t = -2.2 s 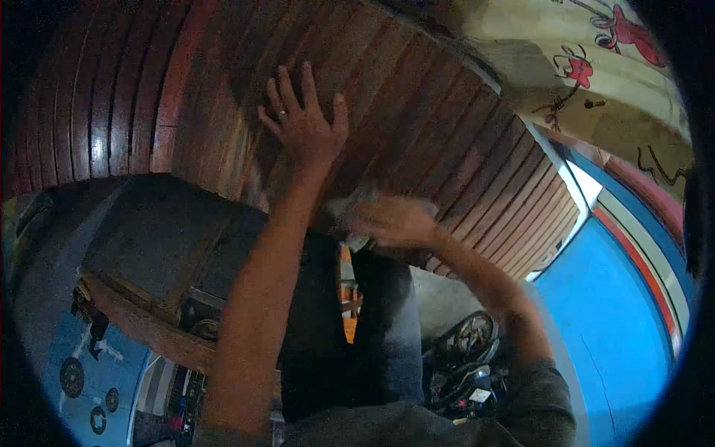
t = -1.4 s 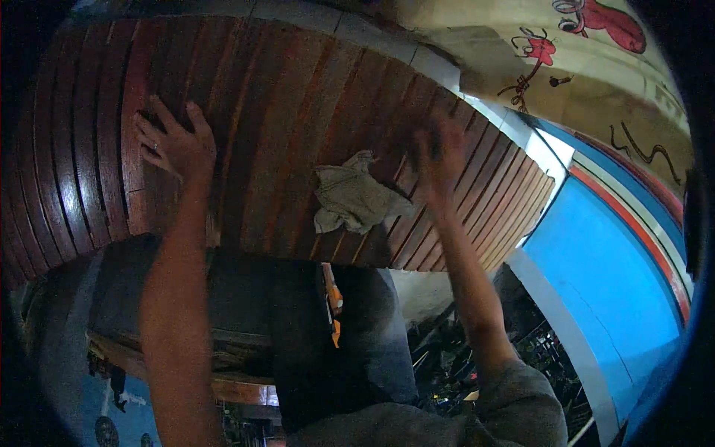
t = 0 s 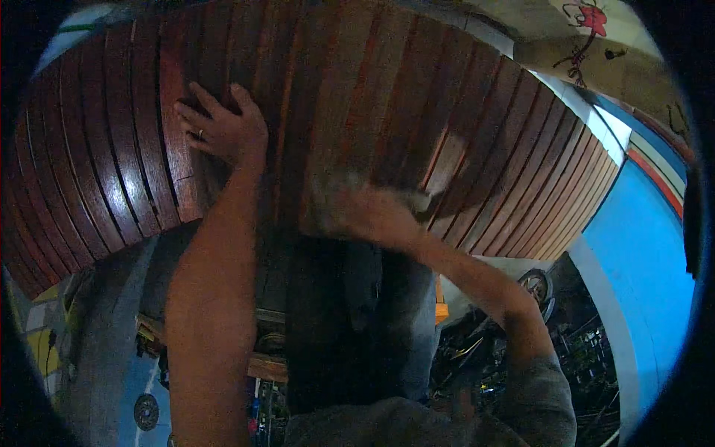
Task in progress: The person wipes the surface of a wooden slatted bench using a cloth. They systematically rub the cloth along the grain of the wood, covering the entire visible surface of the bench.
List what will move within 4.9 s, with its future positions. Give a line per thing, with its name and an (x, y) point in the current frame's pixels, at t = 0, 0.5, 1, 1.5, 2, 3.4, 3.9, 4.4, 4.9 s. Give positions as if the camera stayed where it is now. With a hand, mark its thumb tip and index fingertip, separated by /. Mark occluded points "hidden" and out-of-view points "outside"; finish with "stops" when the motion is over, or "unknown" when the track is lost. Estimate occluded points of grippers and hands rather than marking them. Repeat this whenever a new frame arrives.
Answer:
gray-green wiping cloth: (355, 203) (391, 50) (352, 92) (320, 192) (375, 59) (307, 95) (275, 9) (225, 41) (222, 167)
left hand: (239, 84)/(192, 84) (246, 79)/(195, 79) (245, 80)/(196, 79) (178, 93)/(151, 67) (161, 87)/(135, 60) (167, 86)/(141, 58) (167, 86)/(140, 59) (177, 82)/(149, 52) (179, 82)/(153, 53)
right hand: (357, 216)/(343, 206) (389, 59)/(379, 31) (369, 98)/(358, 82) (348, 179)/(324, 175) (405, 67)/(411, 50) (339, 112)/(343, 98) (318, 27)/(314, 6) (278, 43)/(267, 31) (265, 166)/(246, 156)

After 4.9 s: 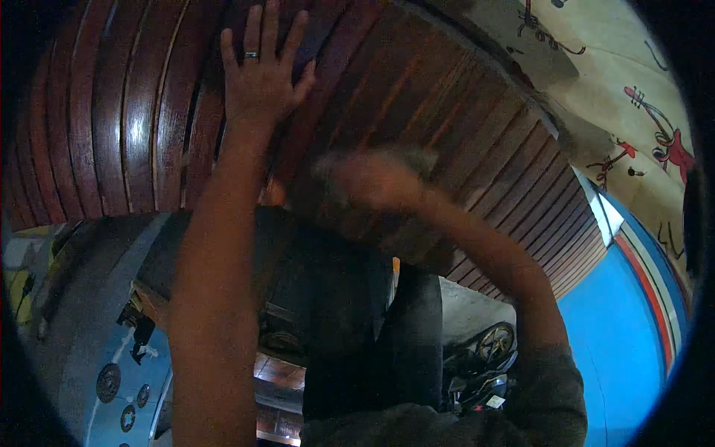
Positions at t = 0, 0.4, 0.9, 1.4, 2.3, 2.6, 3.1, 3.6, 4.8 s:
gray-green wiping cloth: (363, 173) (349, 155) (484, 102) (553, 149) (486, 261) (553, 269) (567, 223) (544, 296) (549, 302)
left hand: (322, 56)/(319, 8) (315, 58)/(311, 12) (315, 53)/(313, 5) (306, 50)/(304, 2) (537, 202)/(548, 174) (550, 205)/(559, 179) (548, 201)/(556, 173) (549, 200)/(559, 175) (544, 195)/(555, 172)
right hand: (360, 177)/(343, 160) (339, 165)/(329, 151) (459, 108)/(457, 89) (534, 141)/(540, 126) (477, 265)/(485, 256) (544, 278)/(552, 273) (566, 221)/(570, 218) (535, 297)/(541, 294) (553, 289)/(556, 293)

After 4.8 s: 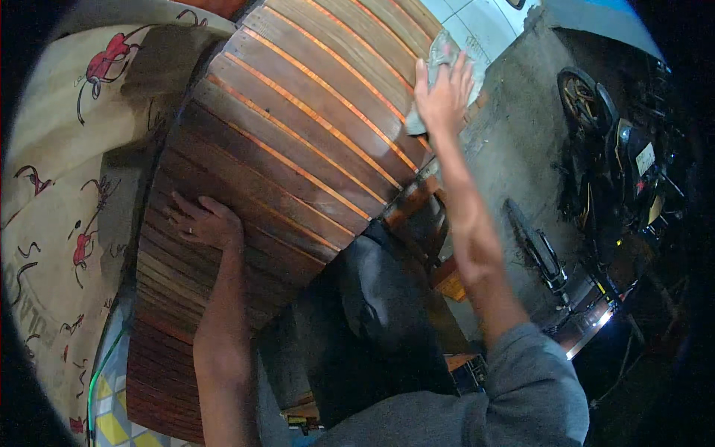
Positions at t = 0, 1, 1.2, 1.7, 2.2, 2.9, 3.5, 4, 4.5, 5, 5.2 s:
gray-green wiping cloth: (445, 78) (246, 298) (221, 343) (245, 209) (469, 76) (199, 302) (195, 322) (198, 323) (206, 321) (339, 99) (457, 53)
left hand: (199, 196)/(171, 195) (188, 297)/(170, 287) (195, 343)/(181, 343) (215, 302)/(194, 292) (249, 270)/(225, 256) (212, 331)/(211, 321) (199, 343)/(199, 338) (205, 343)/(207, 341) (199, 352)/(197, 344) (220, 284)/(202, 285) (222, 271)/(208, 270)
right hand: (413, 74)/(433, 58) (252, 305)/(237, 297) (225, 351)/(213, 339) (262, 224)/(244, 207) (467, 63)/(474, 50) (208, 310)/(193, 304) (205, 333)/(193, 323) (210, 337)/(201, 328) (217, 329)/(204, 329) (338, 103)/(340, 83) (452, 39)/(458, 38)

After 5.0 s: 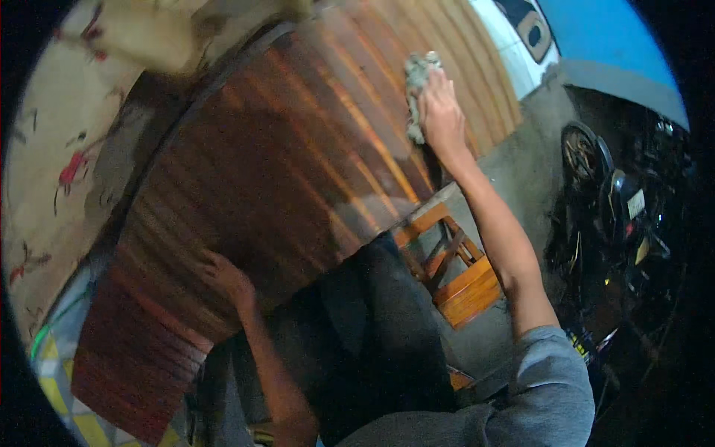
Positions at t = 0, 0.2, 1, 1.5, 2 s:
gray-green wiping cloth: (422, 92) (508, 88) (175, 216) (145, 278) (244, 103)
left hand: (222, 260)/(202, 254) (230, 243)/(220, 234) (206, 283)/(188, 282) (193, 312)/(182, 309) (194, 243)/(174, 243)
right hand: (422, 95)/(427, 79) (508, 75)/(510, 77) (182, 237)/(172, 221) (155, 288)/(142, 283) (251, 106)/(238, 87)

